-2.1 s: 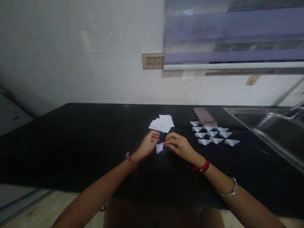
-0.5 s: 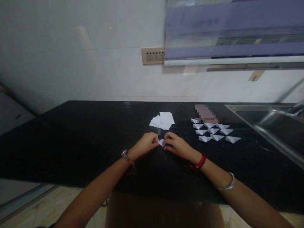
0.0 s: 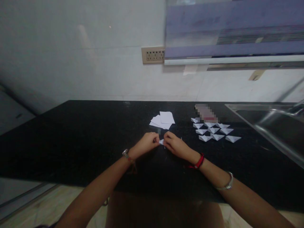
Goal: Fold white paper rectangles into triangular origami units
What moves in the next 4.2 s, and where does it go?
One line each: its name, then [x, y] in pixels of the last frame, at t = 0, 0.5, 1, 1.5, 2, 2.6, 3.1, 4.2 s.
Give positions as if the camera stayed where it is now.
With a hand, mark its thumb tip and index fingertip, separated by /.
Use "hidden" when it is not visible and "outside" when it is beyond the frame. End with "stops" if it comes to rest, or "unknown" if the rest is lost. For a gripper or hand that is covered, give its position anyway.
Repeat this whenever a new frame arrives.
white folded paper triangle: [162, 142] [165, 143] [165, 144] [165, 144] [165, 142] [165, 142] [177, 138] [236, 146]
left hand: [159, 143]/[158, 144] [159, 143]/[160, 144] [160, 143]/[160, 144] [160, 143]/[160, 143] [162, 144]/[162, 141] [161, 142]/[160, 140] [171, 137]/[171, 137] [229, 142]/[230, 144]
right hand: [164, 143]/[163, 145] [165, 145]/[163, 142] [166, 147]/[163, 145] [166, 146]/[163, 145] [169, 145]/[166, 138] [171, 141]/[170, 140] [183, 135]/[182, 136] [242, 147]/[239, 144]

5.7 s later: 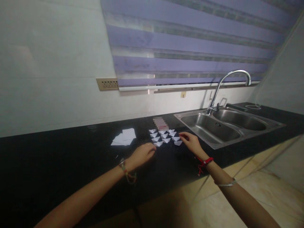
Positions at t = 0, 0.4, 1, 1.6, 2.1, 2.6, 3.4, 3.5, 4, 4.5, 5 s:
white paper sheet: [129, 134] [129, 134] [128, 133] [124, 136] [123, 136] [131, 151] [130, 155] stops
left hand: [153, 151]/[156, 151] [115, 144]/[116, 142] [115, 148]/[117, 146] [115, 148]/[117, 146] [114, 144]/[113, 138] [120, 153]/[122, 149] [123, 159]/[123, 157] [123, 158]/[122, 154] [123, 159]/[129, 151] stops
right hand: [180, 138]/[178, 135] [136, 146]/[135, 147] [129, 140]/[129, 141] [128, 138]/[129, 139] [128, 131]/[131, 132] [135, 144]/[134, 138] [136, 151]/[130, 152] [135, 153]/[129, 154] [133, 161]/[128, 158] stops

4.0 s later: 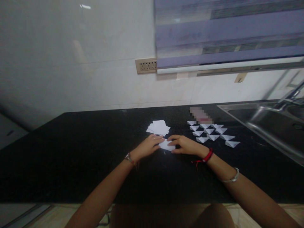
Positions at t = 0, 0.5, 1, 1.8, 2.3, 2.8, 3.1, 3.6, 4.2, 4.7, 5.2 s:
white paper sheet: [167, 145] [167, 145] [167, 146] [167, 146] [167, 146] [168, 145] [168, 144] [168, 144] [166, 142] [166, 137] [168, 140]
left hand: [161, 147]/[166, 141] [160, 146]/[165, 143] [160, 147]/[165, 142] [160, 147]/[165, 144] [160, 147]/[165, 145] [160, 146]/[165, 144] [163, 144]/[163, 145] [161, 146]/[164, 139] [160, 141]/[161, 139] [160, 140]/[162, 140] [163, 147]/[165, 145]
right hand: [173, 152]/[167, 148] [172, 153]/[167, 148] [172, 152]/[167, 148] [167, 144]/[164, 143] [167, 144]/[165, 142] [176, 144]/[178, 146] [173, 140]/[172, 139] [174, 139]/[171, 135] [171, 139]/[169, 136] [171, 140]/[169, 136] [174, 140]/[169, 137]

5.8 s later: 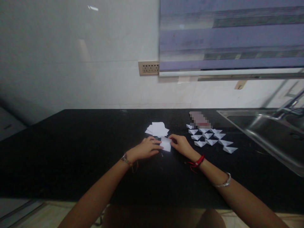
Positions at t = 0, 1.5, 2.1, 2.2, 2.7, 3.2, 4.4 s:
left hand: [159, 152]/[164, 150] [158, 148]/[161, 148] [157, 149]/[161, 149] [156, 149]/[160, 149] [156, 147]/[159, 148] [158, 147]/[164, 144] [159, 144]/[158, 144]
right hand: [172, 142]/[167, 141] [170, 148]/[163, 150] [171, 145]/[164, 146] [171, 145]/[163, 146] [171, 145]/[166, 147] [176, 145]/[171, 146] [165, 151]/[167, 148]

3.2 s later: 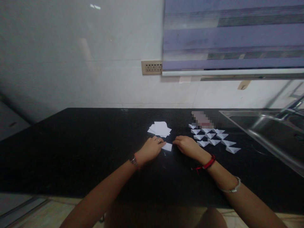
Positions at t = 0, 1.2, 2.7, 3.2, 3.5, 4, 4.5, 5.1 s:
right hand: [179, 145]/[173, 145] [167, 151]/[169, 147] [174, 145]/[172, 145] [173, 149]/[169, 151] [173, 149]/[170, 152] [173, 151]/[170, 152] [175, 151]/[170, 153] [179, 150]/[180, 153]

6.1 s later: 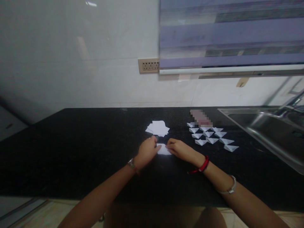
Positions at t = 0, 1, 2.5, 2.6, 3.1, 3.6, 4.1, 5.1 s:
left hand: [160, 147]/[157, 144] [159, 145]/[159, 144] [163, 151]/[164, 150] [163, 151]/[164, 151] [162, 149]/[165, 147] [162, 152]/[163, 152] [160, 153]/[160, 154] [160, 155]/[162, 152]
right hand: [168, 149]/[167, 151] [168, 150]/[166, 151] [168, 150]/[163, 147] [168, 150]/[163, 148] [168, 150]/[163, 148] [168, 150]/[164, 150] [168, 150]/[165, 150] [170, 156]/[167, 152]

